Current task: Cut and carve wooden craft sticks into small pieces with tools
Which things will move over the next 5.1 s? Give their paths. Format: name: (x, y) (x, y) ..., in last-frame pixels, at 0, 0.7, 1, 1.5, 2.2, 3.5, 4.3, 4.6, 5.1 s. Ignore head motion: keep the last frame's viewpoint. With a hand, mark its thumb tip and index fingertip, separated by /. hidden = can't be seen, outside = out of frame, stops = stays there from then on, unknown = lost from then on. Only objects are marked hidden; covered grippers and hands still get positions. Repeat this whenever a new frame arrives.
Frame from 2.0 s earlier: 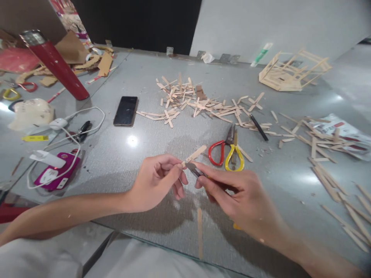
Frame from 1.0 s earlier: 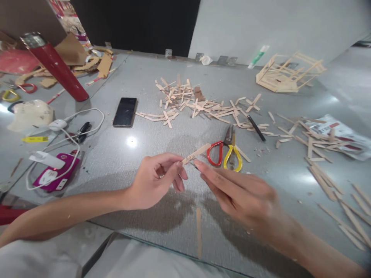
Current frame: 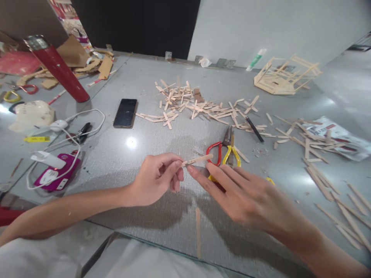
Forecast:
wooden craft stick: (196, 161) (200, 173) (204, 179) (201, 182) (198, 183) (201, 178) (199, 180) stops
yellow utility knife: (217, 183) (232, 187) (235, 195) (233, 204) (226, 203) (229, 195) (223, 200) (222, 200) (221, 196)
left hand: (185, 161)/(185, 173) (190, 175)/(195, 181) (192, 183)/(198, 182) (192, 186)/(193, 188) (189, 190)/(185, 197) (190, 185)/(196, 182) (185, 189)/(205, 186) (185, 187)/(203, 184) (183, 186)/(193, 189)
right hand: (211, 182)/(191, 169) (210, 165)/(213, 173) (211, 167)/(216, 180) (203, 170)/(210, 183) (195, 172)/(204, 186) (206, 167)/(208, 178) (197, 170)/(201, 181) (197, 171)/(200, 181) (200, 168)/(202, 181)

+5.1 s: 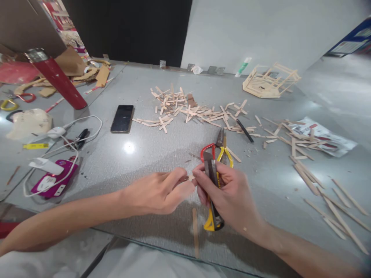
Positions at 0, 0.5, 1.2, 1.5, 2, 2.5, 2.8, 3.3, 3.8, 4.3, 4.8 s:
wooden craft stick: (194, 181) (194, 182) (194, 173) (192, 177) (194, 175) (178, 164) (174, 166) (174, 166) (178, 159) (180, 148) (180, 150)
yellow utility knife: (212, 193) (213, 192) (222, 180) (218, 184) (224, 180) (218, 175) (216, 174) (213, 174) (211, 170) (202, 166) (182, 169)
left hand: (178, 186)/(187, 189) (175, 183)/(186, 185) (182, 175)/(189, 175) (184, 179)/(186, 183) (183, 176)/(189, 186) (172, 161)/(167, 173) (171, 164)/(163, 175) (172, 164)/(163, 174) (174, 161)/(169, 174) (174, 155)/(177, 155) (175, 157)/(175, 159)
right hand: (193, 168)/(195, 181) (194, 169)/(197, 178) (205, 168)/(203, 173) (201, 174)/(199, 178) (205, 173)/(205, 174) (199, 169)/(187, 162) (189, 174)/(180, 168) (188, 175)/(178, 168) (190, 173)/(181, 163) (192, 173)/(181, 160) (191, 174)/(183, 165)

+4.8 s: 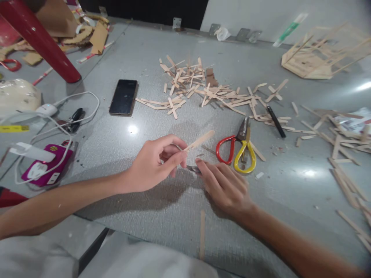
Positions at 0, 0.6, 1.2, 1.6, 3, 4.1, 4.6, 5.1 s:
wooden craft stick: (194, 144) (191, 142) (198, 159) (179, 167) (173, 145) stops
yellow utility knife: (196, 170) (193, 167) (207, 174) stops
slim gold craft knife: (246, 148) (246, 148) (246, 148) (246, 148) (246, 148) hidden (252, 127) (244, 132)
red and yellow scissors: (239, 146) (239, 146) (239, 146) (239, 146) (239, 146) (283, 119) (299, 135) (285, 142)
black pen-shaped tool: (276, 122) (276, 122) (276, 122) (276, 122) (262, 125) hidden hidden hidden
left hand: (188, 153)/(186, 155) (183, 147)/(182, 151) (190, 159)/(191, 165) (206, 179)/(194, 175) (181, 150)/(181, 159) stops
right hand: (202, 172)/(195, 161) (199, 170)/(196, 162) (206, 163)/(203, 162) (205, 179)/(202, 184) (267, 128)/(261, 129) (256, 130)/(253, 117) (259, 137)/(252, 137) (244, 139)/(239, 137)

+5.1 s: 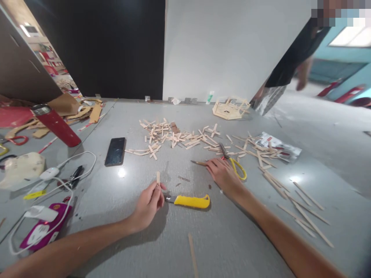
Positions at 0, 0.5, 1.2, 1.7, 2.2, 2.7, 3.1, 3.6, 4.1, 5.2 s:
wooden craft stick: (158, 181) (160, 180) (162, 178) (164, 180) (165, 181) (163, 179) (166, 182) stops
slim gold craft knife: (201, 163) (204, 156) (168, 196) (170, 195) (173, 198) (166, 195) (170, 197) (171, 193) (168, 196) (168, 196)
left hand: (162, 184)/(166, 191) (164, 185)/(165, 189) (163, 185)/(165, 199) (164, 188)/(164, 203) (163, 188)/(161, 204) (161, 185)/(160, 201) (163, 188)/(161, 203) (162, 187)/(160, 204) (162, 187)/(160, 203) (163, 189)/(162, 205)
right hand: (207, 166)/(204, 166) (214, 164)/(206, 158) (169, 184)/(170, 187) (171, 190)/(169, 195) (168, 199)/(167, 200) (169, 200)/(162, 189) (168, 200)/(164, 189) (168, 197)/(164, 191) (169, 198)/(162, 191) (166, 194)/(162, 192)

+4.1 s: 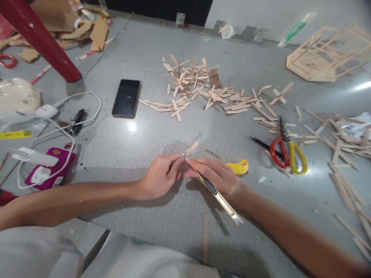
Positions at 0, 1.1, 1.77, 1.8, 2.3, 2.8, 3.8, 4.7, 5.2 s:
slim gold craft knife: (216, 194) (220, 196) (236, 186) (234, 186) (214, 198) (209, 196) (220, 198) (216, 192) (235, 180)
left hand: (184, 158)/(177, 175) (184, 161)/(179, 178) (184, 160)/(179, 178) (184, 160)/(179, 178) (184, 161)/(178, 177) (184, 160)/(179, 177) (184, 159)/(177, 175) (184, 160)/(176, 175) (184, 158)/(186, 172)
right hand: (190, 172)/(184, 164) (188, 168)/(185, 166) (193, 163)/(191, 164) (193, 164)/(191, 165) (189, 169)/(183, 169) (189, 168)/(184, 164) (194, 173)/(188, 161) (191, 167)/(184, 163) (196, 163)/(192, 163)

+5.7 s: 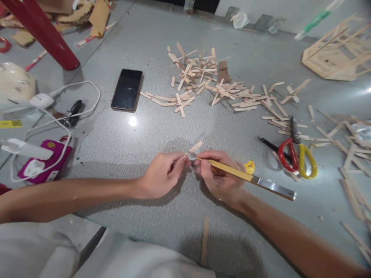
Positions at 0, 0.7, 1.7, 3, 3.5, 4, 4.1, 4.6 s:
slim gold craft knife: (245, 177) (255, 171) (245, 172) (204, 181) (208, 176) (202, 177) (202, 176) (212, 174)
left hand: (187, 157)/(187, 172) (185, 156)/(188, 169) (185, 156)/(186, 170) (188, 162)/(180, 178) (186, 162)/(183, 176) (187, 160)/(178, 177) (189, 160)/(177, 177) (186, 154)/(189, 162)
right hand: (200, 160)/(196, 158) (212, 156)/(209, 152) (206, 156)/(202, 152) (193, 160)/(190, 159) (198, 158)/(191, 157) (193, 160)/(188, 158) (193, 159)/(188, 159) (200, 156)/(194, 152)

